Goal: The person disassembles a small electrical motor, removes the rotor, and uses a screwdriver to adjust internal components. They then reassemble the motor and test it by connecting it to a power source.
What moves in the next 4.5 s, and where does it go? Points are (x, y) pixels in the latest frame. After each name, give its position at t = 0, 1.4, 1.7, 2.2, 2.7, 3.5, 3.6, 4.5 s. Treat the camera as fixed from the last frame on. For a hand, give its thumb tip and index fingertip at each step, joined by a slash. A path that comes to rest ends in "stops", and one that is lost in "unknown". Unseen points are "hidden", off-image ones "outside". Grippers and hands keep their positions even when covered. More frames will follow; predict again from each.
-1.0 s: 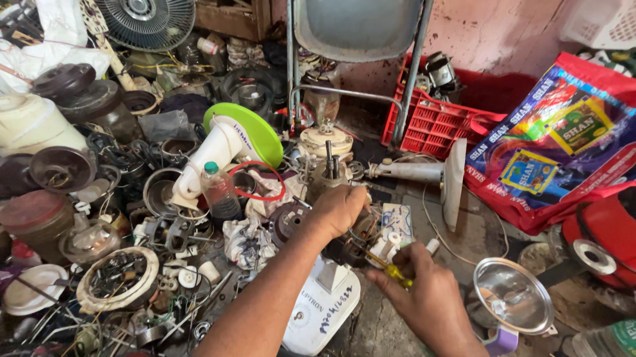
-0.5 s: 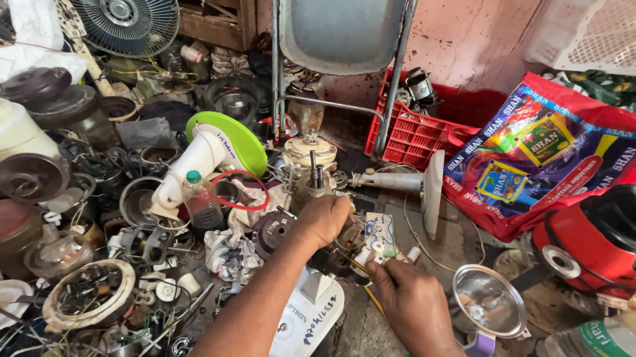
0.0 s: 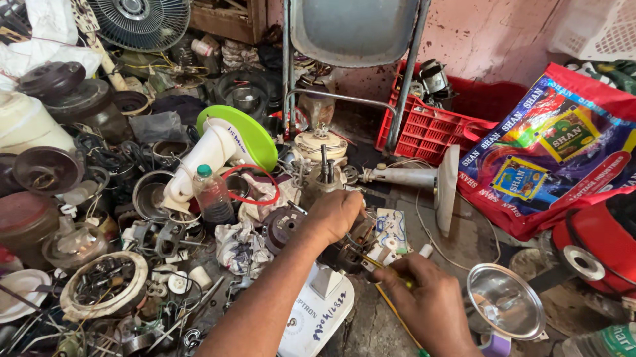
electric fan motor with white gearbox: (353, 241) (353, 243) (350, 242) (330, 227) (314, 238) (295, 244) (294, 245) (308, 243)
small yellow-handled screwdriver: (386, 270) (368, 265) (357, 256) (414, 267) (394, 269) (356, 291) (358, 292) (364, 290)
left hand: (356, 196)/(359, 215) (361, 195)/(358, 215) (357, 195)/(358, 214) (280, 192)/(280, 188) (291, 191)/(301, 196) (296, 186)/(307, 195) stops
right hand: (377, 274)/(395, 271) (373, 275)/(371, 268) (371, 285)/(371, 266) (416, 287)/(413, 276) (400, 288)/(395, 275) (357, 299)/(354, 283) (356, 297)/(355, 281) (365, 277)/(357, 282)

